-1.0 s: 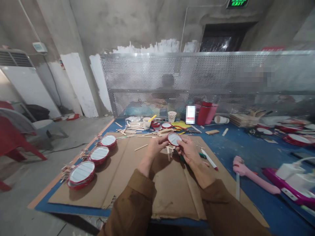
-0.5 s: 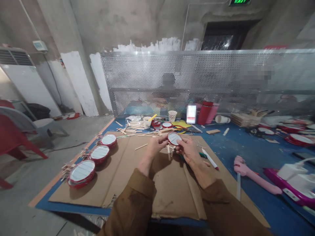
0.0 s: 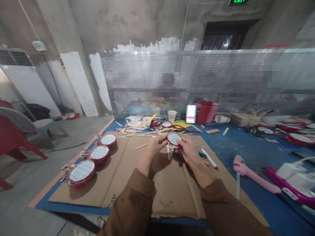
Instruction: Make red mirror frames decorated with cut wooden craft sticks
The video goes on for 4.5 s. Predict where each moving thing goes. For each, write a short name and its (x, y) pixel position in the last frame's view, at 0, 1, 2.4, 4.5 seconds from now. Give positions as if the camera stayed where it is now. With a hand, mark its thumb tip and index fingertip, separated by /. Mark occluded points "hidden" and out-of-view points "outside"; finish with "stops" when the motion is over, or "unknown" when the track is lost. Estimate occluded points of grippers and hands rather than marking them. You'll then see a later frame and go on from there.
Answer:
small round red mirror with craft stick frame: (174, 139) (173, 139) (171, 142) (169, 148)
left hand: (168, 142)/(171, 135) (167, 141)/(169, 136) (162, 133)/(165, 135) (167, 141)/(169, 143)
right hand: (174, 139)/(173, 137) (174, 139)/(173, 137) (173, 141)/(172, 140) (187, 144)/(186, 146)

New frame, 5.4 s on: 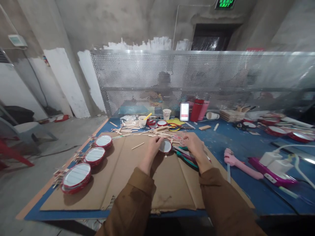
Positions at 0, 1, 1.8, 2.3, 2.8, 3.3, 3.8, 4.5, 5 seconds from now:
small round red mirror with craft stick frame: (165, 146) (167, 147) (168, 149) (168, 149) (168, 147) (163, 144) (161, 144) (160, 143) (160, 141)
left hand: (164, 138)/(165, 141) (165, 139)/(166, 141) (170, 141)/(170, 141) (168, 141)/(168, 142) (165, 139)/(166, 141) (159, 138)/(160, 138) (158, 137)/(159, 138) (157, 136)/(159, 137) (154, 135)/(156, 135)

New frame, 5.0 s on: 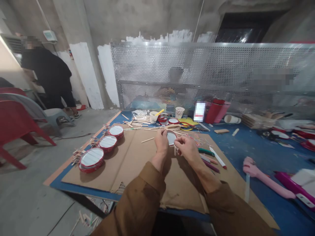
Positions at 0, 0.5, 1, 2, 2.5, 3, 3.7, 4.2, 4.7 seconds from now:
small round red mirror with craft stick frame: (171, 138) (170, 138) (169, 136) (170, 136) (170, 136) (172, 139) (177, 137) (172, 143) (171, 145)
left hand: (165, 131)/(167, 132) (164, 131)/(166, 132) (163, 129)/(165, 130) (164, 130)/(166, 130) (164, 129)/(166, 129) (170, 131)/(172, 132) (174, 129)/(172, 132) (175, 135)/(174, 137) (174, 137)/(173, 138)
right hand: (175, 142)/(174, 143) (173, 144)/(173, 144) (170, 142)/(174, 142) (172, 144)/(175, 143) (172, 142)/(175, 142) (175, 138)/(175, 136) (179, 137)/(181, 136) (175, 141)/(175, 142) (208, 137)/(204, 137)

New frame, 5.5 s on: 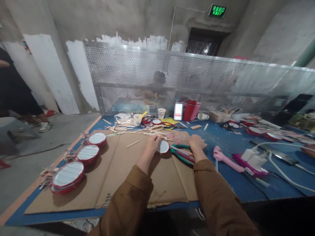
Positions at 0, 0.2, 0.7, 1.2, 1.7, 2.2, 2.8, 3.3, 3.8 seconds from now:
small round red mirror with craft stick frame: (163, 147) (163, 147) (162, 147) (161, 147) (156, 143) (158, 145) (161, 147) stops
left hand: (160, 137)/(161, 141) (160, 137)/(161, 141) (162, 138)/(161, 140) (161, 138)/(160, 140) (155, 135)/(155, 137) unknown
right hand: (191, 139)/(191, 138) (190, 138)/(189, 137) (188, 136)/(186, 136) (182, 137)/(180, 137) (175, 137)/(173, 137) (172, 130)/(171, 133) (166, 137)/(164, 135) (165, 137)/(163, 135) (164, 138)/(161, 137)

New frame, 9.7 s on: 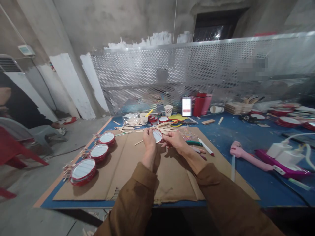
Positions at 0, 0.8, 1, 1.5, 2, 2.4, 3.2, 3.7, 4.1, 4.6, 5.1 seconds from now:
small round red mirror with craft stick frame: (157, 136) (155, 136) (160, 138) (162, 140) (162, 140) (162, 140) (168, 135) (167, 130) (166, 129) stops
left hand: (151, 129)/(153, 131) (152, 128)/(153, 130) (157, 129)/(158, 129) (157, 128)/(159, 130) (158, 128)/(159, 129) (158, 128)/(160, 129) (158, 125)/(160, 131) (165, 128)/(165, 133) (163, 129)/(159, 128) (161, 129)/(158, 130) (160, 129)/(157, 131)
right hand: (162, 138)/(163, 140) (164, 137)/(165, 138) (164, 137)/(164, 138) (164, 136)/(161, 133) (163, 137)/(163, 134) (163, 137)/(164, 134) (170, 130)/(171, 131) (170, 130)/(171, 129) (168, 131)/(169, 130) (166, 131)/(167, 131) (166, 132)/(166, 132)

